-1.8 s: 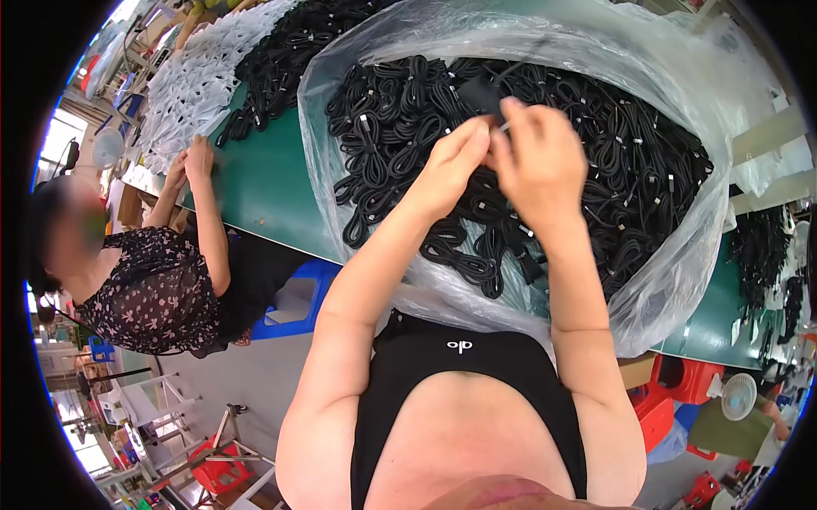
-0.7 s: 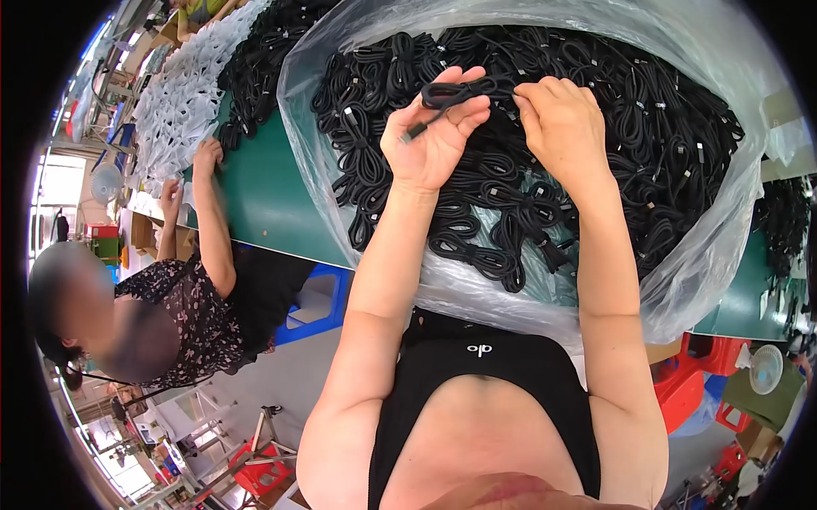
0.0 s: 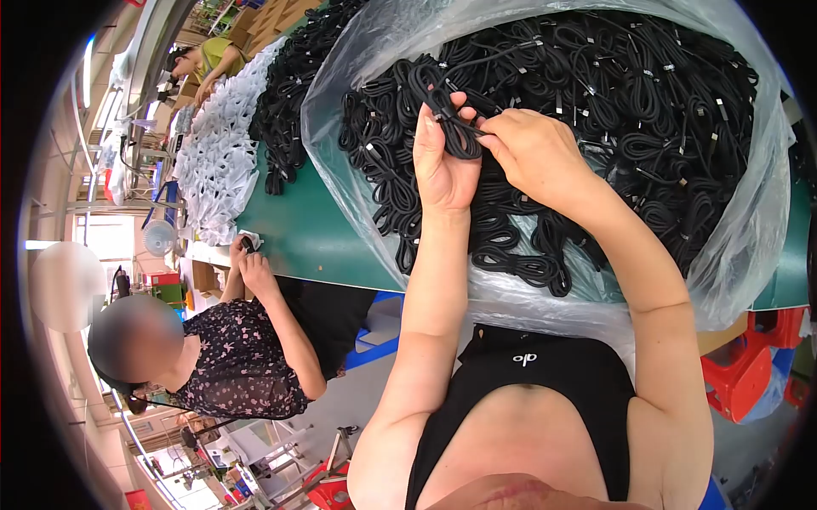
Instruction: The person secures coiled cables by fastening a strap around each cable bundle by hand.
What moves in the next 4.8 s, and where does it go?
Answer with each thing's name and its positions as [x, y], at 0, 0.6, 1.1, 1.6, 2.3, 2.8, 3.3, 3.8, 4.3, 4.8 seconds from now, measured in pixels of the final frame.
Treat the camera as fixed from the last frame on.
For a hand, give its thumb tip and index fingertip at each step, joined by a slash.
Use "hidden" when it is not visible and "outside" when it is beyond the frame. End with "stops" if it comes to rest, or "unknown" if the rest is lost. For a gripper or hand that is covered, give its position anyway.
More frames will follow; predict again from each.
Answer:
coiled black cable: [447, 112] [449, 111] [472, 108] [458, 112] [526, 124] [504, 130] [466, 131] [443, 128] [421, 133] [425, 139]
left hand: [431, 124]/[434, 96] [441, 120]/[435, 97] [486, 127]/[478, 95] [459, 124]/[454, 96] [542, 163]/[537, 117] [463, 129]/[497, 104] [410, 129]/[445, 105] [429, 140]/[435, 100] [416, 135]/[413, 112] [433, 145]/[412, 121]
right hand: [487, 142]/[496, 137] [496, 139]/[505, 136] [503, 136]/[516, 137] [491, 145]/[506, 143] [524, 77]/[516, 76] [535, 74]/[516, 69] [504, 137]/[492, 123] [508, 124]/[494, 114] [502, 194]/[485, 154] [519, 192]/[490, 164]

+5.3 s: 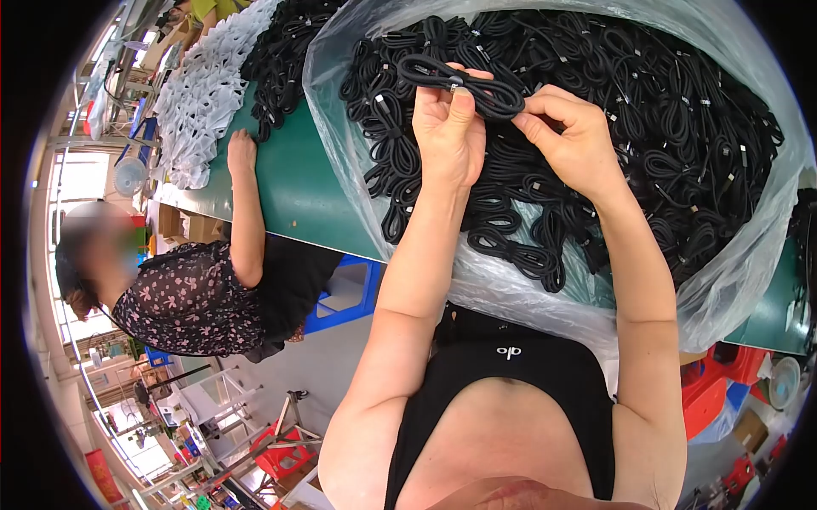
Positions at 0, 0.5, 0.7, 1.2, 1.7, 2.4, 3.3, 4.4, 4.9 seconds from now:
coiled black cable: [461, 85] [466, 87] [470, 88] [464, 84] [519, 99] [518, 111] [517, 220] hidden hidden
coiled black cable: hidden hidden hidden hidden hidden hidden [688, 161] [587, 272] [548, 264]
left hand: [468, 94]/[455, 67] [466, 92]/[468, 70] [466, 92]/[468, 70] [463, 86]/[463, 65] [509, 95]/[534, 84] [513, 138]/[512, 101] [527, 223]/[551, 211] [570, 246]/[607, 242] [540, 288]/[574, 241]
right hand: [517, 119]/[515, 110] [512, 124]/[510, 121] [512, 122]/[511, 122] [525, 119]/[518, 108] [565, 73]/[559, 50] [736, 60]/[717, 50] [699, 184]/[696, 170] [607, 298]/[595, 278] [583, 302]/[588, 291]

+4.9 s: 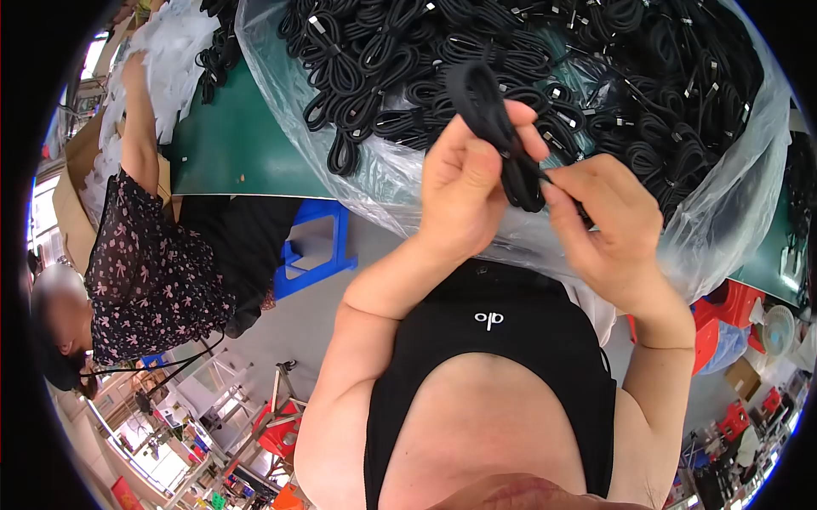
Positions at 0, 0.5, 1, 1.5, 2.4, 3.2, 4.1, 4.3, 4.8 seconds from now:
coiled black cable: [498, 138] [486, 115] [536, 153] [493, 100] [498, 94] [576, 183] [408, 6] [394, 12] [394, 12]
coiled black cable: hidden hidden hidden hidden hidden [746, 154] [726, 128] [757, 120] [603, 86]
left hand: [484, 154]/[530, 111] [440, 100]/[513, 69] [520, 56]/[572, 151] [467, 32]/[525, 33] [463, 24]/[536, 28] [587, 156]/[609, 147] [466, 19]/outside [550, 67]/[559, 58] [570, 45]/[569, 19]
right hand: [555, 193]/[559, 174] [540, 178]/[545, 160] [606, 112]/[547, 43] [541, 100]/[552, 78] [572, 117]/[586, 63] [676, 127]/[664, 136] [713, 126]/[749, 115] unknown

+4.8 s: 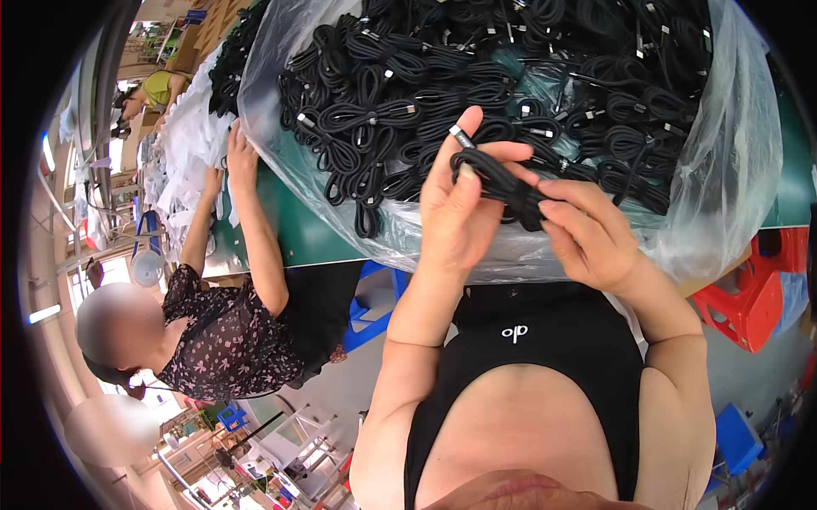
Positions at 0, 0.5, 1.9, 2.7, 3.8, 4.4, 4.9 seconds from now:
coiled black cable: [499, 186] [510, 181] [489, 154] [390, 87] hidden hidden hidden
coiled black cable: hidden hidden hidden [645, 99] [396, 56] [343, 73] [341, 71]
left hand: [464, 170]/[477, 112] [480, 146]/[513, 124] [456, 138]/[469, 104] [397, 93]/[357, 73] [371, 53]/[377, 27] [334, 74]/[333, 53] [331, 77]/[329, 59]
right hand: [548, 222]/[548, 203] [549, 196]/[556, 157] [527, 195]/[528, 176] [635, 149]/[622, 115] [446, 91]/[445, 81] [367, 75]/[371, 73] [374, 76]/[375, 70]

